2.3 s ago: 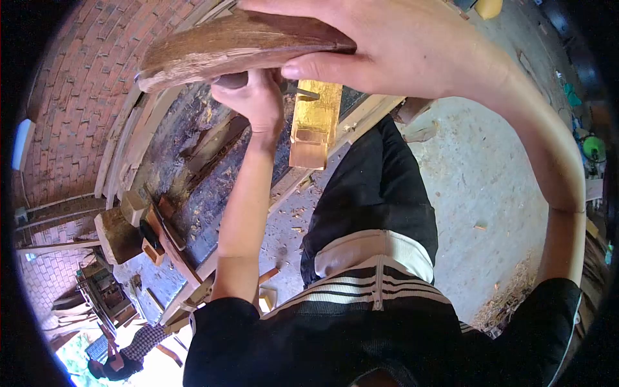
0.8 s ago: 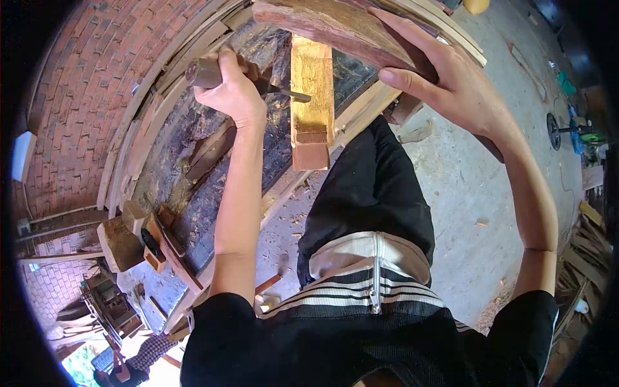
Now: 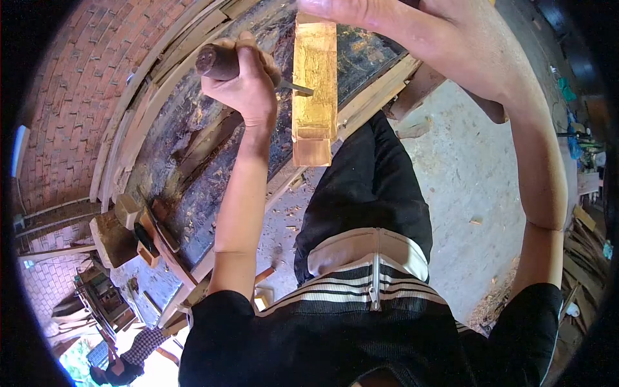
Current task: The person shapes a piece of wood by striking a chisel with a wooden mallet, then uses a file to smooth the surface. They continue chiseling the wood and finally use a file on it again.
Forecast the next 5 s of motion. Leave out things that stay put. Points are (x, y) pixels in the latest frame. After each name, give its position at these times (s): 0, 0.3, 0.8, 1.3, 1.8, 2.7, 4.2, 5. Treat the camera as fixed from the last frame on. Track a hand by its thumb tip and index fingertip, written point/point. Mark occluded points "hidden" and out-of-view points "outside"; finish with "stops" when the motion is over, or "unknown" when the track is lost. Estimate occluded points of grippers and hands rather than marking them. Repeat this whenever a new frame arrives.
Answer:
wood-handled chisel: (274, 80) (274, 80) (275, 78) (283, 84) (252, 88) (265, 77) (252, 87) (271, 58)
dark wooden club mallet: (455, 73) (411, 10) (399, 7) (320, 16) (354, 37) (411, 50) (421, 79) (447, 137)
left hand: (246, 33)/(236, 48) (246, 33)/(237, 48) (248, 32)/(240, 47) (251, 35)/(243, 44) (213, 59)/(215, 67) (238, 33)/(233, 45) (214, 66)/(209, 73) (246, 14)/(249, 25)
right hand: (296, 19)/outside (306, 31)/outside (288, 17)/outside (295, 47)/(288, 8) (329, 63)/(319, 4) (400, 77)/(398, 7) (413, 105)/(416, 41) (442, 148)/(448, 123)

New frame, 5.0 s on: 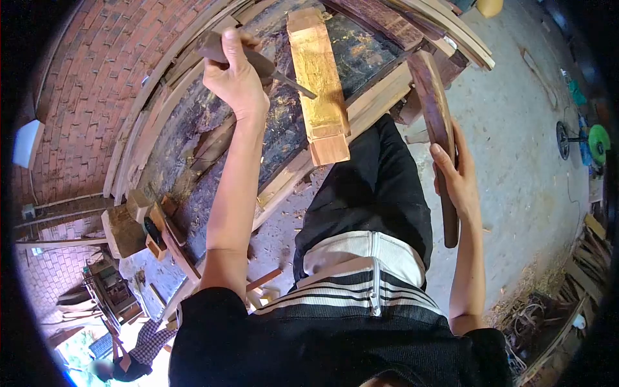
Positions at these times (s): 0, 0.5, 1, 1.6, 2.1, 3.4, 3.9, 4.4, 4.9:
wood-handled chisel: (261, 65) (296, 43) (296, 15) (286, 26) (273, 40) (276, 54) (284, 14) (287, 25) (230, 94)
dark wooden club mallet: (440, 135) (453, 151) (463, 72) (387, 19) (454, 44) (461, 62) (468, 28) (418, 47) (421, 123)
left hand: (235, 27)/(242, 35) outside/(278, 8) (323, 3)/(298, 1) (312, 11)/(287, 10) (279, 1)/(264, 1) (255, 6)/(241, 15) outside/(289, 9) (312, 9)/(286, 7) (190, 71)/(189, 78)
right hand: (432, 147)/(443, 122) (446, 152)/(455, 135) (443, 37)/outside (335, 20)/outside (391, 26)/outside (396, 18)/outside unknown

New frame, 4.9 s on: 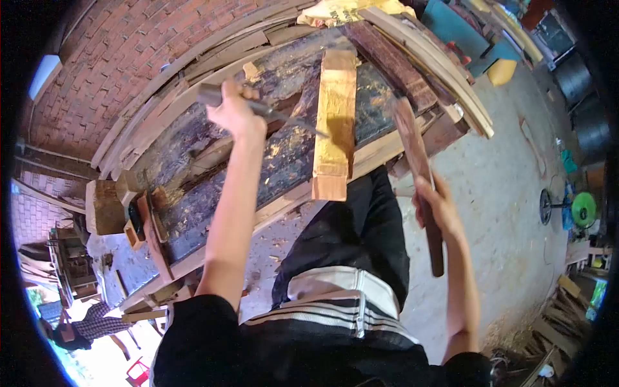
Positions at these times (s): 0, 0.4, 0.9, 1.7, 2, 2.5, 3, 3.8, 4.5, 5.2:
wood-handled chisel: (261, 110) (317, 98) (298, 104) (241, 128) (264, 130) (260, 144) (279, 138) (295, 161) (297, 101) (281, 97)
dark wooden club mallet: (422, 179) (421, 191) (424, 212) (421, 207) (415, 198) (406, 196) (404, 183) (317, 209) (410, 178) (412, 184)
yellow wooden workpiece: (336, 123) (336, 122) (319, 127) (320, 135) stops
left hand: (232, 75)/(228, 82) (328, 108)/(310, 95) (305, 116)/(293, 104) (227, 75)/(224, 79) (220, 100)/(217, 96) (239, 110)/(242, 123) (304, 110)/(295, 123) (262, 149)/(251, 141) (325, 88)/(311, 91) (311, 80)/(305, 85)
right hand: (417, 178)/(414, 170) (417, 194)/(415, 191) (419, 215)/(420, 206) (414, 207)/(416, 201) (407, 199)/(410, 194) (399, 198)/(406, 187) (395, 192)/(407, 168) (315, 231)/(312, 159) (405, 191)/(416, 157) (405, 190)/(417, 167)

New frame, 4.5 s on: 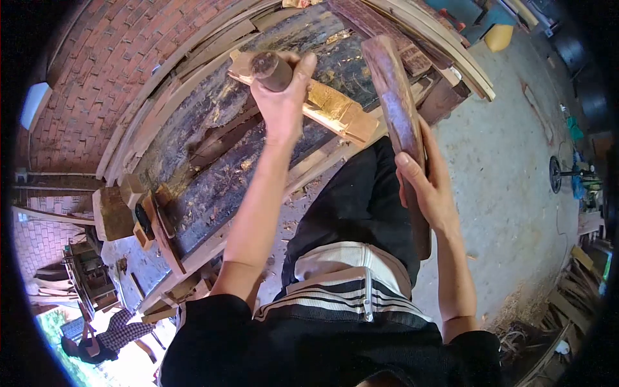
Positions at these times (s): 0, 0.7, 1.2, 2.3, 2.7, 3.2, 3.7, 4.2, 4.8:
wood-handled chisel: (277, 75) (259, 74) (266, 69) (276, 63) (305, 56) (354, 61) (373, 83) (366, 98) (359, 74)
dark wooden club mallet: (406, 140) (410, 148) (409, 151) (394, 172) (402, 171) (471, 113) (498, 104) (431, 114) (451, 130)
left hand: (303, 59)/(289, 63) (288, 52)/(282, 58) (296, 49)/(286, 55) (300, 41)/(293, 44) (328, 38)/(317, 44) (375, 60)/(358, 49) (402, 84)/(379, 67) (387, 91)/(369, 83) (377, 68)/(363, 60)
right hand: (400, 154)/(411, 120) (402, 154)/(415, 131) (399, 156)/(414, 132) (385, 183)/(404, 156) (392, 180)/(410, 155) (459, 121)/(468, 101) (479, 121)/(467, 111) (417, 129)/(440, 90) (442, 147)/(454, 125)

